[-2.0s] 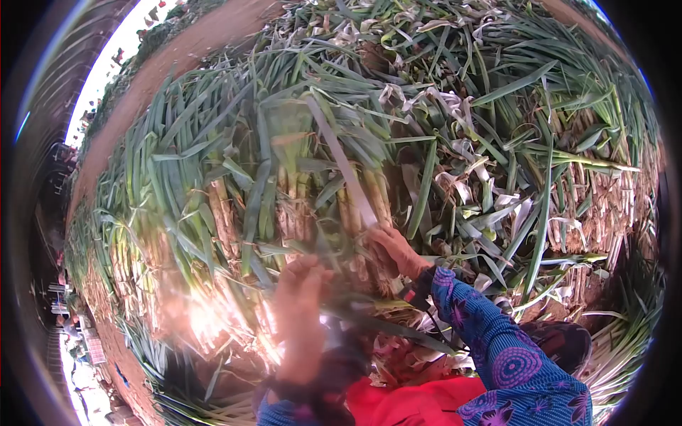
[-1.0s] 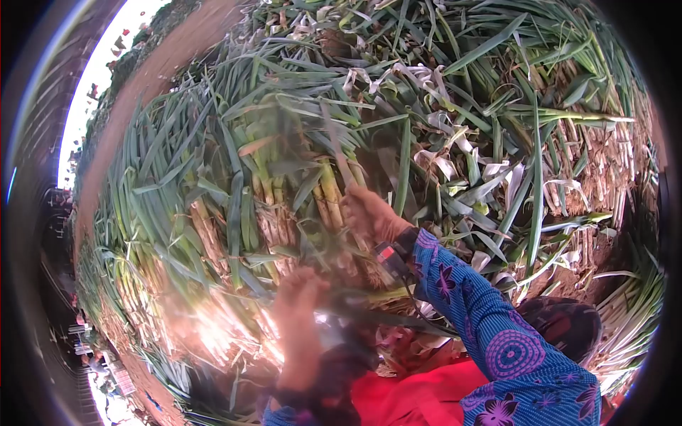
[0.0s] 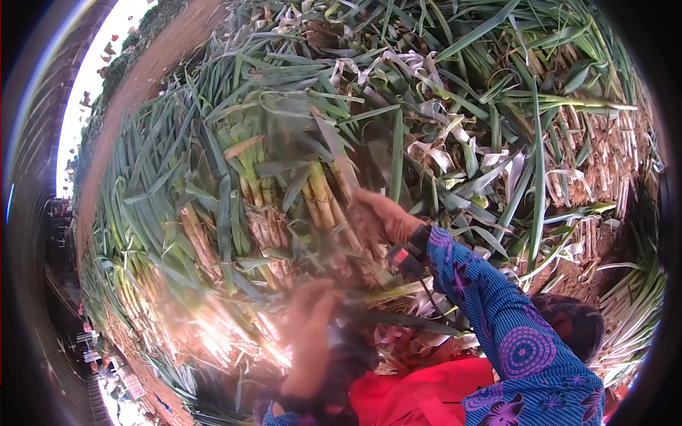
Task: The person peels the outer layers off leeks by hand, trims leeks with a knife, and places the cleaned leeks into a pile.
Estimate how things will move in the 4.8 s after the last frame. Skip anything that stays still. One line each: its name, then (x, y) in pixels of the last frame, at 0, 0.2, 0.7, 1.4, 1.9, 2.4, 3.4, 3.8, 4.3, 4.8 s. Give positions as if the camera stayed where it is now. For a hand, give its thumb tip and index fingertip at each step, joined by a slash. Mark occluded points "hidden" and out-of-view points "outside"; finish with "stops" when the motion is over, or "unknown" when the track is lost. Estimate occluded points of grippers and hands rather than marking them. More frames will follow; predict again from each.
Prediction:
long-bladed knife: (343, 167) (340, 155) (350, 180) (338, 158) (357, 185) (365, 174) (326, 156) (372, 171) (360, 196) (338, 165)
left hand: (327, 295)/(330, 286) (328, 297)/(330, 288) (321, 300)/(324, 290) (330, 301)/(333, 292) (325, 303)/(328, 294) (323, 304)/(327, 295) (332, 313)/(337, 304) (340, 321)/(345, 311) (352, 319)/(356, 308) (355, 322)/(358, 310)
right hand: (355, 190)/(352, 209) (344, 169)/(340, 186) (356, 219)/(351, 235) (352, 178)/(351, 193) (372, 210)/(371, 230) (376, 199)/(370, 218) (331, 162)/(329, 181) (387, 187)/(371, 208) (375, 221)/(373, 240) (342, 175)/(344, 191)

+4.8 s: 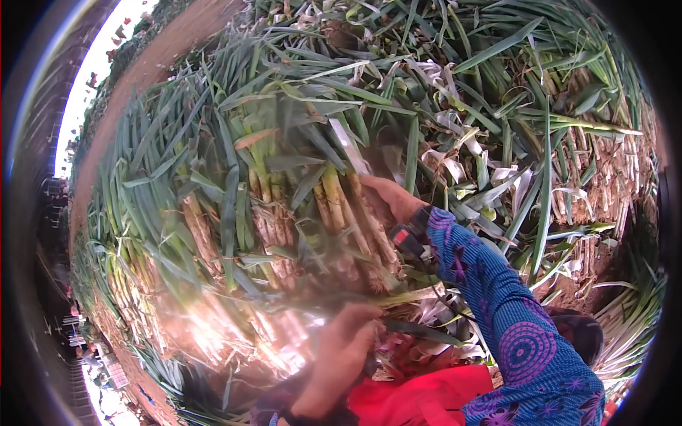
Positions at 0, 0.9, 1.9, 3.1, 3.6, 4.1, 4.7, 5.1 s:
long-bladed knife: (358, 165) (444, 143) (439, 136) (439, 141) stops
bunch of loose leek leaves: hidden (324, 91) (327, 74) (323, 91) (319, 84) (308, 93) (305, 129) (120, 350)
left hand: (375, 327)/(377, 315) (359, 301)/(363, 292) (317, 100)/(321, 88) (312, 116)/(313, 110) (311, 108)/(307, 106) (295, 114)/(290, 118) (260, 172)/(267, 178) (128, 364)/(131, 361)
right hand: (361, 176)/(361, 193) (438, 171)/(438, 179) stops

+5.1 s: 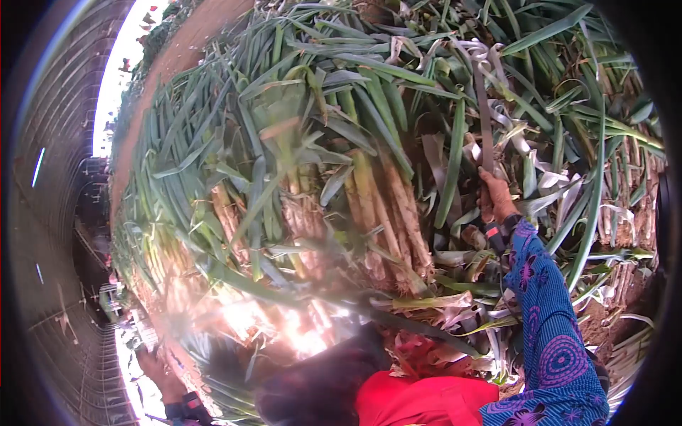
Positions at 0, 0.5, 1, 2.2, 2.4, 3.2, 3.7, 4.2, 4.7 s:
long-bladed knife: (486, 136) (321, 157) (290, 140) (287, 165) (275, 160) (452, 124) (465, 132) stops
bunch of loose leek leaves: (144, 339) (218, 335) (246, 341) (233, 262) (235, 260) (210, 231) (288, 69) (313, 63) (484, 149)
long dark green leek leaf: (259, 170) (259, 170) (259, 170) (259, 170) (259, 170) (473, 51) (495, 102) stops
left hand: (153, 347)/(156, 344) (219, 346)/(224, 349) (246, 350)/(255, 354) (241, 278)/(249, 281) (244, 279)/(252, 282) (222, 242)/(232, 245) (295, 75)/(288, 75) (313, 70)/(310, 72) (441, 164)/(445, 152)
right hand: (482, 169)/(480, 177) (349, 204)/(354, 219) (299, 165)/(303, 179) (305, 196)/(308, 217) (286, 180)/(290, 201) (444, 153)/(444, 166) (454, 162)/(454, 171) stops

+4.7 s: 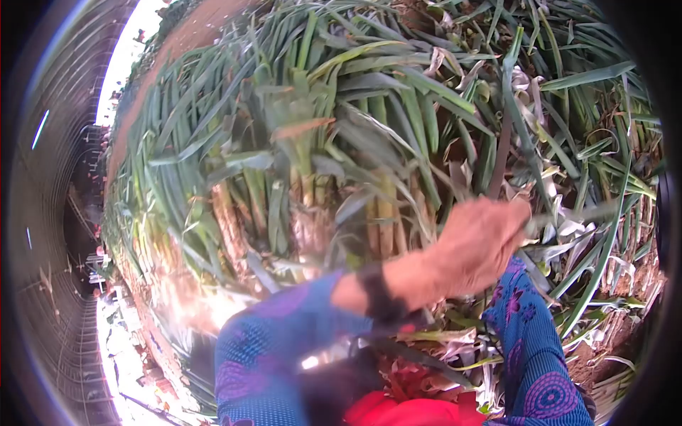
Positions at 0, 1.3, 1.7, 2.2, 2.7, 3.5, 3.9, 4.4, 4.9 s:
long-bladed knife: (500, 165) (341, 304) (320, 283) (423, 351) (373, 288) (383, 293) (394, 295) (439, 314) (451, 344)
bunch of loose leek leaves: (549, 220) (234, 310) (263, 312) (281, 247) (298, 197) (287, 187) (274, 196) (294, 299) (132, 377)
left hand: (502, 226)/(507, 212) (234, 327)/(242, 331) (271, 327)/(271, 329) (281, 264)/(283, 259) (304, 210)/(293, 197) (288, 200)/(283, 195) (283, 197)/(287, 194) (281, 288)/(286, 282) (137, 381)/(139, 377)
right hand: (484, 196)/(482, 202) (352, 346)/(351, 352) (326, 318)/(324, 328) (430, 351)/(406, 366) (396, 363)/(391, 375) (400, 366)/(394, 376) (404, 364)/(397, 376) (431, 365)/(415, 374) (442, 380)/(423, 391)

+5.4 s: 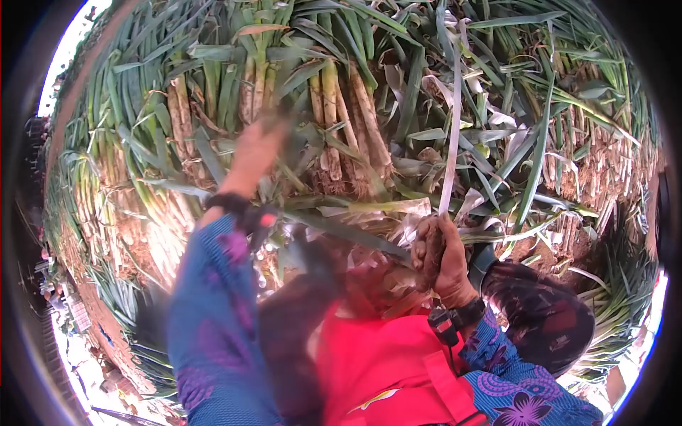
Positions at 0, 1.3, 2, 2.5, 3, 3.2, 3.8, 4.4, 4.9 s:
long-bladed knife: (453, 158) (527, 178) (314, 202) (327, 299) (503, 272) (533, 253) (425, 184) (285, 184) (264, 220)
bunch of loose leek leaves: (282, 122) (389, 310) (140, 408) outside outside outside (105, 314) (147, 190) (168, 162)
pile of leek peelings: (394, 215) (394, 215) (394, 215) (382, 232) (442, 223) (473, 224) (483, 203) stops
left hand: (279, 128)/(274, 124) (384, 340)/(398, 323) (143, 406)/(151, 399) outside/(171, 425) outside/(182, 425) outside/(171, 423) (114, 314)/(115, 305) (158, 185)/(158, 185) (184, 166)/(181, 155)
right hand: (446, 214)/(424, 233) (501, 242)/(471, 260) (322, 239)/(334, 229) (369, 329)/(365, 309) (540, 293)/(539, 280) (565, 274)/(567, 261) (467, 254)/(466, 246) (326, 225)/(338, 216) (310, 285)/(314, 279)

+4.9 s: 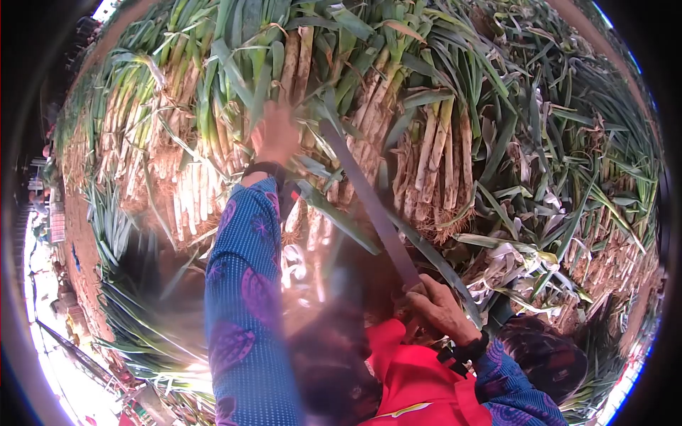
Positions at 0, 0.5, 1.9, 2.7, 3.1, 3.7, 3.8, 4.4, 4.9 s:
long-bladed knife: (378, 218) (386, 216) (533, 263) (553, 352) (407, 368) (506, 391) (560, 372) hidden (435, 194)
bunch of loose leek leaves: (272, 106) (282, 103) (425, 422) outside hidden (239, 381) (204, 345) (144, 343) (138, 296)
leek with dirty white stalk: hidden hidden (410, 284) (441, 425) (392, 415) (431, 351) (466, 350) (559, 244) (534, 211)
left hand: (291, 120)/(290, 107) (292, 124)/(296, 109) outside unknown
right hand: (413, 297)/(409, 291) (416, 295)/(413, 288) (510, 332)/(499, 323) (517, 388)/(514, 377) (408, 406)/(403, 382) (490, 421)/(486, 399) (530, 413)/(532, 388) (635, 286)/(634, 268) (450, 259)/(441, 261)

